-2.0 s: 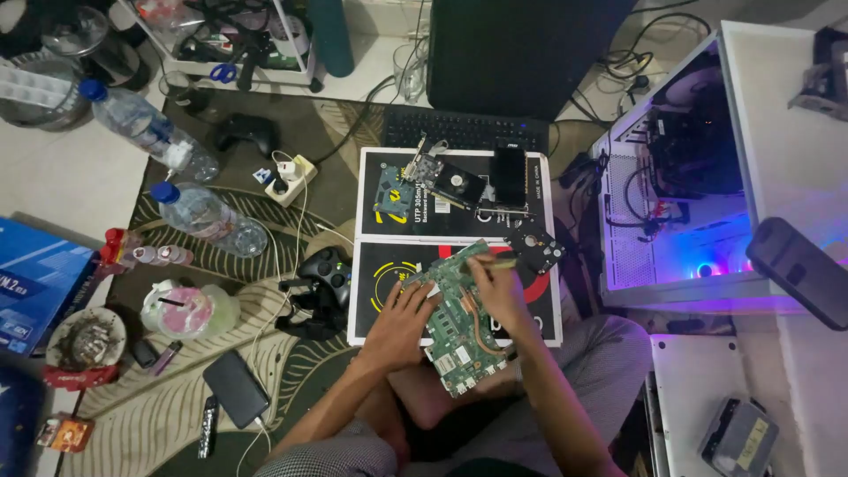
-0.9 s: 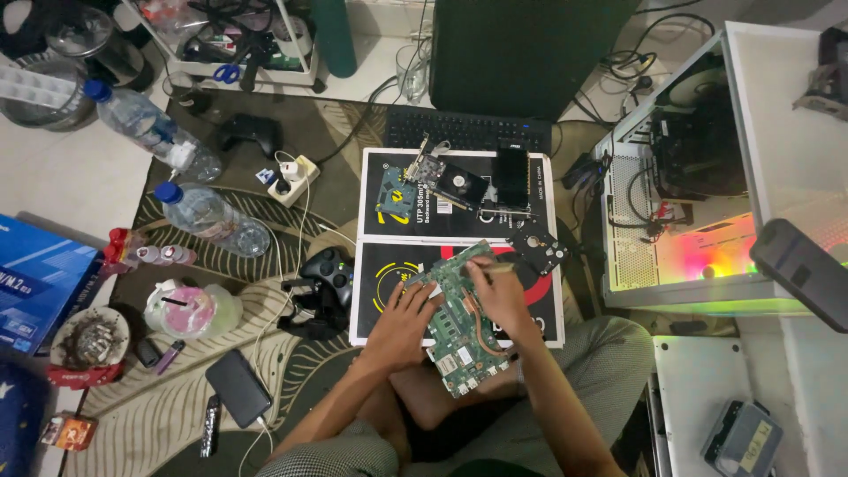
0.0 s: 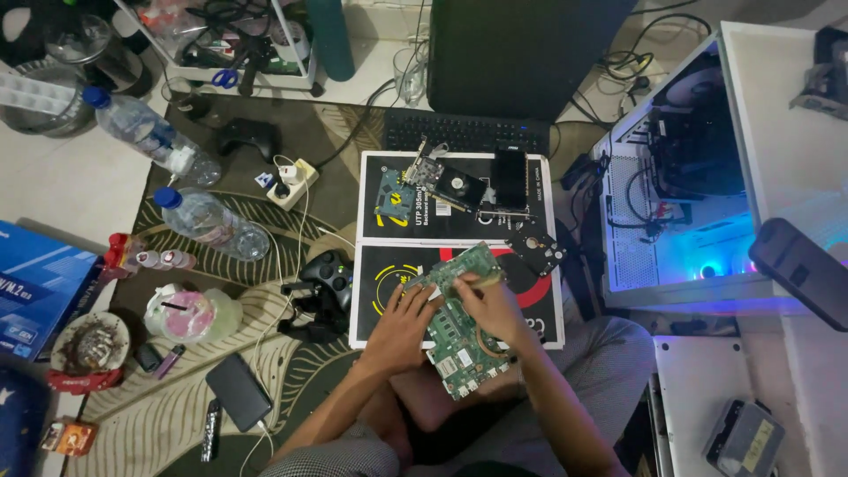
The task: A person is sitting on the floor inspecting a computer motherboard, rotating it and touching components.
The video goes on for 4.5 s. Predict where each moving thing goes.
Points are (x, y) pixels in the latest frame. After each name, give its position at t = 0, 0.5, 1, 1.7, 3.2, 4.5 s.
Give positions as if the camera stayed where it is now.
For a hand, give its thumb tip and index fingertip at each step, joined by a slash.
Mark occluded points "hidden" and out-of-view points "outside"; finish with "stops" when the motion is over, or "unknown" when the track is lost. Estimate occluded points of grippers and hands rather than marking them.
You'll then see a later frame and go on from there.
small wooden-handled brush: (482, 282) (496, 271) (489, 277) (494, 272) (489, 281) (496, 269)
right hand: (458, 282)/(454, 295) (469, 269)/(467, 276) (462, 274)/(459, 279) (469, 266)/(466, 276) (465, 275)/(461, 287) (468, 267)/(470, 267)

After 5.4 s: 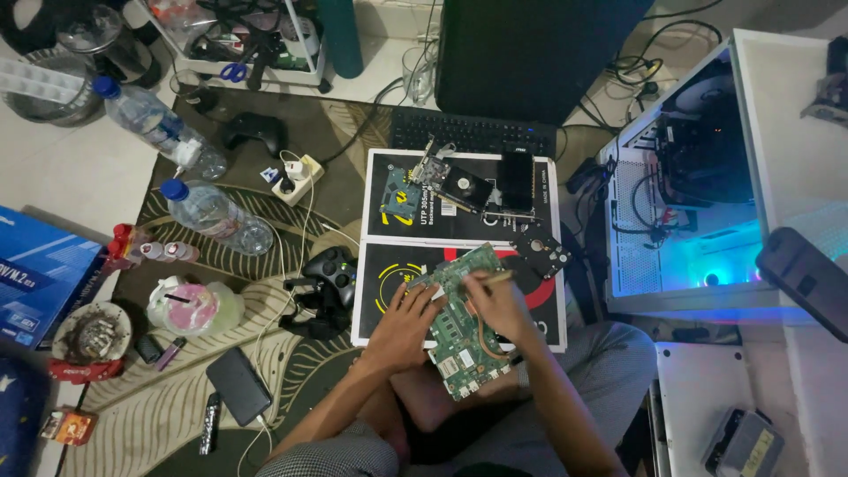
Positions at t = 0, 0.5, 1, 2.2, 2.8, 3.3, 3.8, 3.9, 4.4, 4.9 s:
small wooden-handled brush: (492, 280) (498, 274) (510, 269) (507, 277) (516, 271) (514, 272) (512, 274) stops
right hand: (464, 283)/(461, 289) (465, 275)/(467, 281) (483, 265)/(484, 269) (476, 277)/(474, 282) (484, 268)/(480, 275) (485, 273)/(482, 278) stops

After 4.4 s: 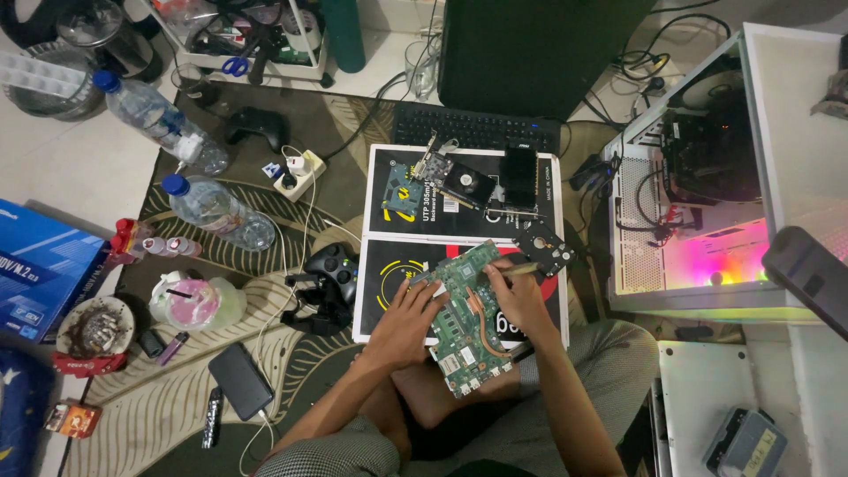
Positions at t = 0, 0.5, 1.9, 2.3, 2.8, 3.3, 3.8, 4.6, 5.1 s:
small wooden-handled brush: (514, 270) (511, 274) (511, 273) (518, 269) (517, 272) (525, 267) (508, 273) (529, 267) (531, 265)
right hand: (488, 269)/(485, 275) (485, 272)/(482, 278) (482, 272)/(482, 275) (489, 268)/(489, 272) (487, 269)/(486, 270) (493, 265)/(494, 267) (477, 273)/(480, 275) (502, 267)/(497, 281) (499, 270)/(501, 284)

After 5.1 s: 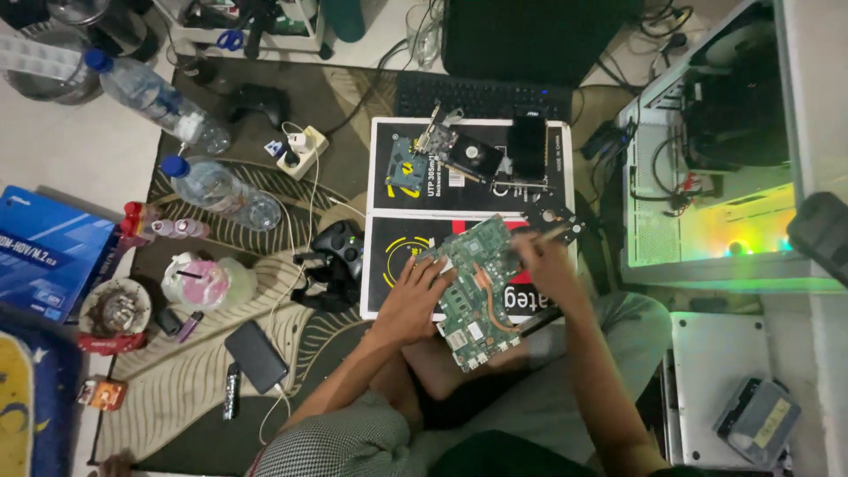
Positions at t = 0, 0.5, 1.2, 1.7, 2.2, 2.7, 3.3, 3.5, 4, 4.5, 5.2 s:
small wooden-handled brush: (543, 237) (518, 253) (492, 253) (508, 252) (512, 265) (531, 250) (530, 252) (539, 243) (520, 252) (532, 248) (536, 246)
right hand: (509, 243)/(512, 257) (495, 253)/(499, 255) (464, 256)/(466, 270) (484, 253)/(487, 251) (484, 264)/(483, 269) (498, 250)/(500, 258) (499, 250)/(500, 251) (507, 244)/(507, 250) (496, 252)/(495, 258) (502, 245)/(504, 251) (504, 242)/(503, 243)

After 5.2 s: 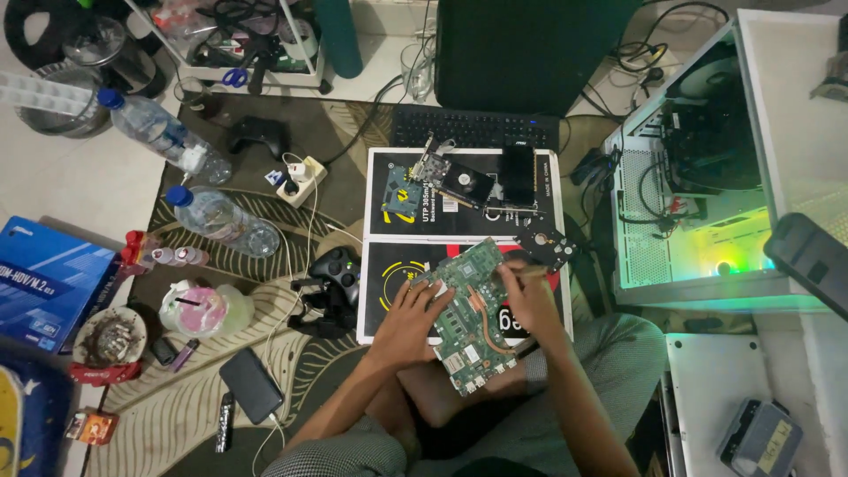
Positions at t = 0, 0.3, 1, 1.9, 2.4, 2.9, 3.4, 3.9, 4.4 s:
small wooden-handled brush: (526, 272) (523, 270) (529, 266) (507, 278) (519, 268) (509, 278) (530, 267) (522, 278) (507, 282)
right hand: (495, 268)/(495, 269) (492, 268)/(493, 276) (499, 262)/(496, 273) (476, 278)/(480, 280) (489, 267)/(489, 270) (484, 281)/(483, 288) (503, 264)/(499, 270) (486, 276)/(485, 285) (481, 280)/(480, 282)

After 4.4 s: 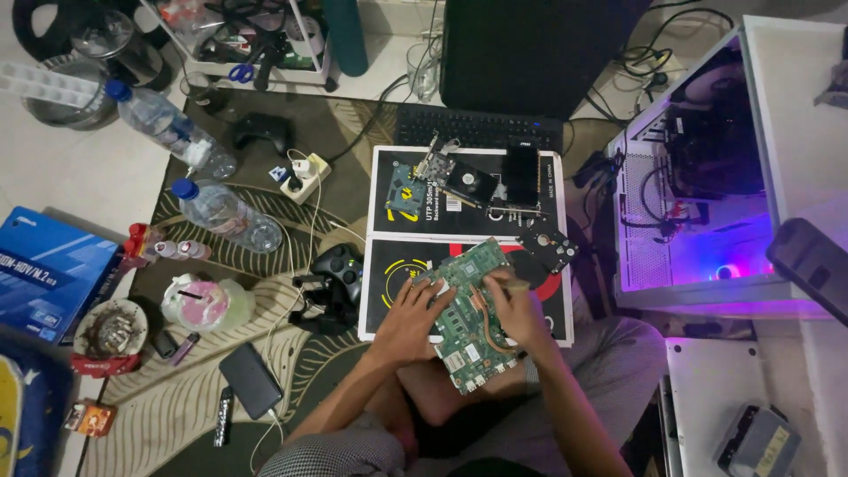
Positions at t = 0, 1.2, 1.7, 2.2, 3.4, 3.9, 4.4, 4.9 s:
small wooden-handled brush: (510, 284) (496, 296) (484, 293) (496, 278) (496, 290) (495, 283) (484, 288) (486, 293)
right hand: (485, 281)/(483, 283) (467, 290)/(467, 293) (461, 298)/(457, 303) (475, 276)/(468, 288) (471, 294)/(470, 301) (469, 280)/(469, 282) (460, 292)/(458, 295) (457, 293)/(458, 294)

